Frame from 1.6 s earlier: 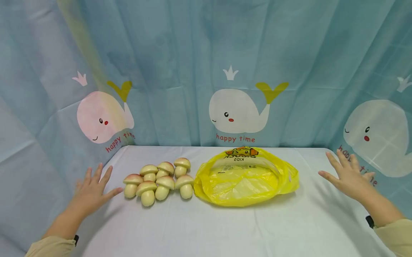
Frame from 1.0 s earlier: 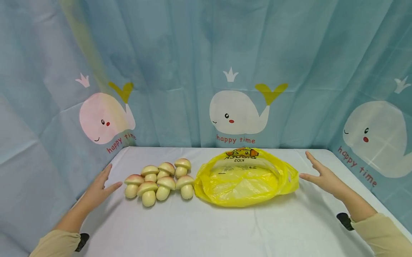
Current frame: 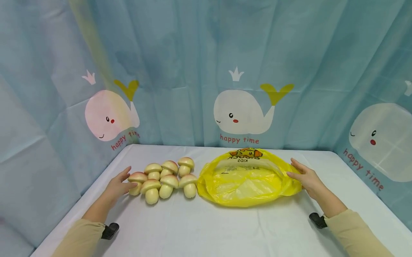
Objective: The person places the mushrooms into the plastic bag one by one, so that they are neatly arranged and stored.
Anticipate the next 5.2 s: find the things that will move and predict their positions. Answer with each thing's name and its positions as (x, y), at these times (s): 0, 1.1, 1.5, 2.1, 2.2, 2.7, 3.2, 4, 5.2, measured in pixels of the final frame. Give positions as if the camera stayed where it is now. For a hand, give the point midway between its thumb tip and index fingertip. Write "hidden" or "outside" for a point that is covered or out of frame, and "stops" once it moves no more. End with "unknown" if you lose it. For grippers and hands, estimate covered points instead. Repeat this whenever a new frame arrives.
cream mushroom with pinkish cap: (136, 183) (128, 181) (130, 177) (148, 173) (150, 172) (160, 170) (175, 169) (191, 166) (213, 165)
left hand: (127, 176) (118, 178) (119, 175) (137, 171) (139, 170) (150, 167) (166, 166) (183, 164) (206, 164)

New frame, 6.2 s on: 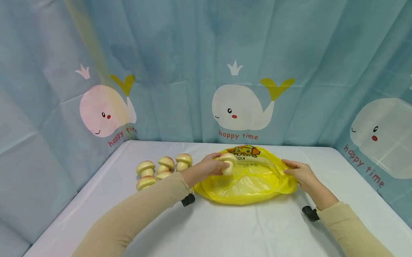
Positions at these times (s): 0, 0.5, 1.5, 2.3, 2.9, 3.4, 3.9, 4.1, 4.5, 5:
cream mushroom with pinkish cap: (227, 163) (237, 163) (252, 165) (258, 166) stops
left hand: (222, 160) (232, 160) (249, 163) (252, 167) (255, 163) (255, 164) (252, 161) (248, 158) (240, 152) (219, 154)

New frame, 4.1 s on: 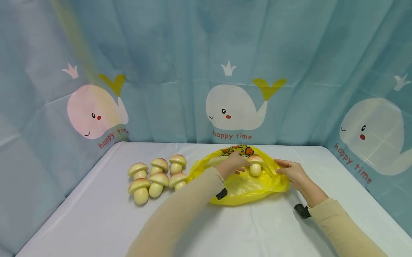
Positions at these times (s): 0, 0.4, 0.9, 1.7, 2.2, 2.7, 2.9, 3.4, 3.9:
left hand: (242, 158) (235, 152) (214, 155) (183, 157) (176, 163) (171, 169) (173, 174) (174, 176) (175, 179)

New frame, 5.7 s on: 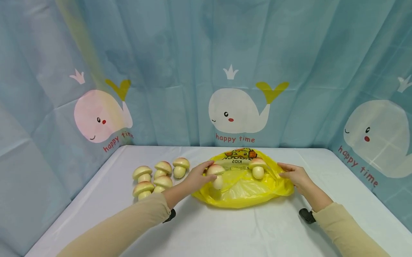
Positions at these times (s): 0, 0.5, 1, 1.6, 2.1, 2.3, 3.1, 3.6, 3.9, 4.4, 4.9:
cream mushroom with pinkish cap: (216, 176) (231, 175) (250, 179) (259, 182) (263, 183) (264, 183) (268, 183) stops
left hand: (212, 169) (229, 170) (248, 174) (258, 178) (260, 180) (261, 180) (263, 180) (261, 179) (260, 179) (252, 170) (229, 166)

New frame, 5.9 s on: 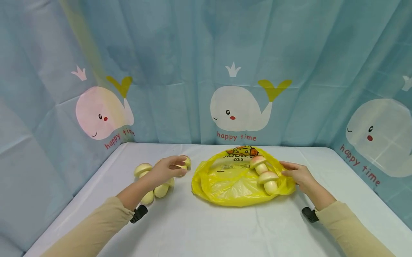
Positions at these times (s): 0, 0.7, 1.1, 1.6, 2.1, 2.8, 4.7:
cream mushroom with pinkish cap: (163, 187) (163, 187) (163, 187) (163, 185) (164, 185) (171, 180) (209, 168)
left hand: (182, 165) (166, 172) (162, 178) (163, 178) (164, 179) (168, 173) (203, 161)

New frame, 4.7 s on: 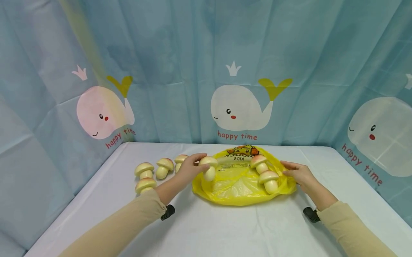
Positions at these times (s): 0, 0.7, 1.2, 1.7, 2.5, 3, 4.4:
cream mushroom with pinkish cap: (209, 168) (220, 165) (229, 163) (235, 164) (239, 164) stops
left hand: (204, 160) (217, 158) (226, 156) (232, 158) (236, 159) (236, 160) (230, 162)

